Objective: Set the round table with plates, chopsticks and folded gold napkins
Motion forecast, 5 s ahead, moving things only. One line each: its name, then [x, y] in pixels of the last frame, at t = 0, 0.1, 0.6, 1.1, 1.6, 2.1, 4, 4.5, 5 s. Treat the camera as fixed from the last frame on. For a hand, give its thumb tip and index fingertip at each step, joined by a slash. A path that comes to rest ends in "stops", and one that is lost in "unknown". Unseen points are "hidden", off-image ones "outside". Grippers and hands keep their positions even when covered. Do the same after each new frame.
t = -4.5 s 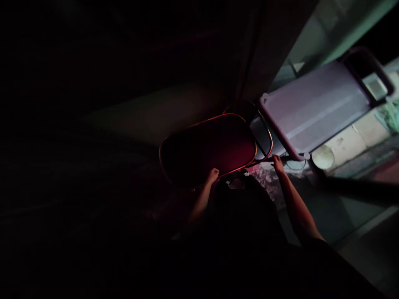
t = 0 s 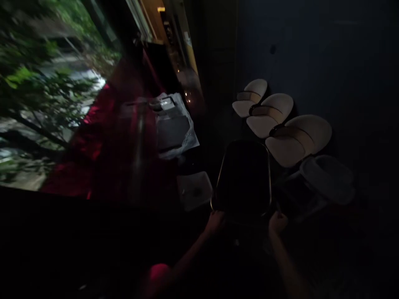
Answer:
black serving cart with gold frame: [243, 179] [241, 167] [229, 128] [216, 103] [203, 87] [192, 76] [185, 52] [182, 47] [176, 42]
left hand: [223, 219]/[225, 219] [225, 203]/[226, 205] [225, 151]/[226, 151] [213, 124]/[212, 121] [203, 101]/[202, 99] [193, 90]/[192, 88] unknown
right hand: [275, 212]/[277, 213] [273, 195]/[275, 196] [255, 141]/[260, 141] [235, 112]/[239, 112] [220, 94]/[224, 93] [207, 81]/[209, 79] [194, 54]/[195, 54] [191, 50]/[191, 50] [185, 45]/[184, 46]

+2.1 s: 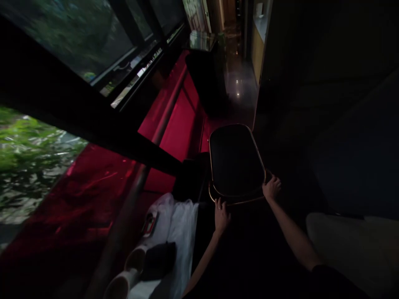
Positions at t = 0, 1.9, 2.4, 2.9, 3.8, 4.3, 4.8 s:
black serving cart with gold frame: [236, 162] [243, 63] [241, 49] [235, 38] [228, 26] [227, 21] [228, 19]
right hand: [266, 183]/[273, 176] [257, 67]/[258, 67] [254, 54]/[253, 54] [246, 42]/[245, 43] [236, 31]/[236, 31] [239, 28]/[239, 28] [248, 32]/[252, 32]

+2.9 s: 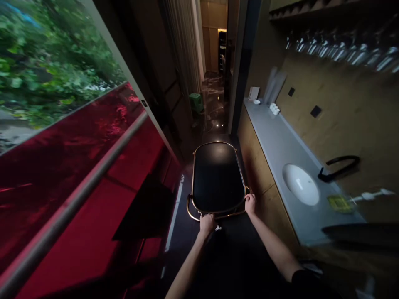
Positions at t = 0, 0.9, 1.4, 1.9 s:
black serving cart with gold frame: [218, 177] [206, 112] [206, 96] [209, 91]
wooden cabinet door: [256, 162] [256, 162] [256, 162] [247, 152]
left hand: [213, 220]/[213, 219] [202, 131]/[202, 126] [204, 109]/[203, 109] [205, 102]/[204, 102]
right hand: [247, 197]/[244, 198] [221, 124]/[220, 123] [225, 113]/[226, 112] [240, 120]/[246, 121]

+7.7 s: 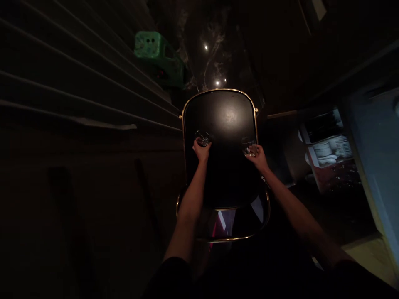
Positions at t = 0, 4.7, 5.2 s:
small clear glass: [202, 139] hidden [209, 128]
small clear glass: [251, 149] hidden [224, 125]

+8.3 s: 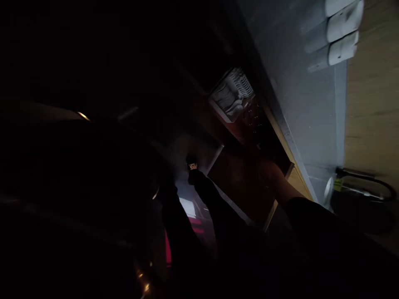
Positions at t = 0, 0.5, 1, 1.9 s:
small clear glass: hidden hidden [244, 153] outside

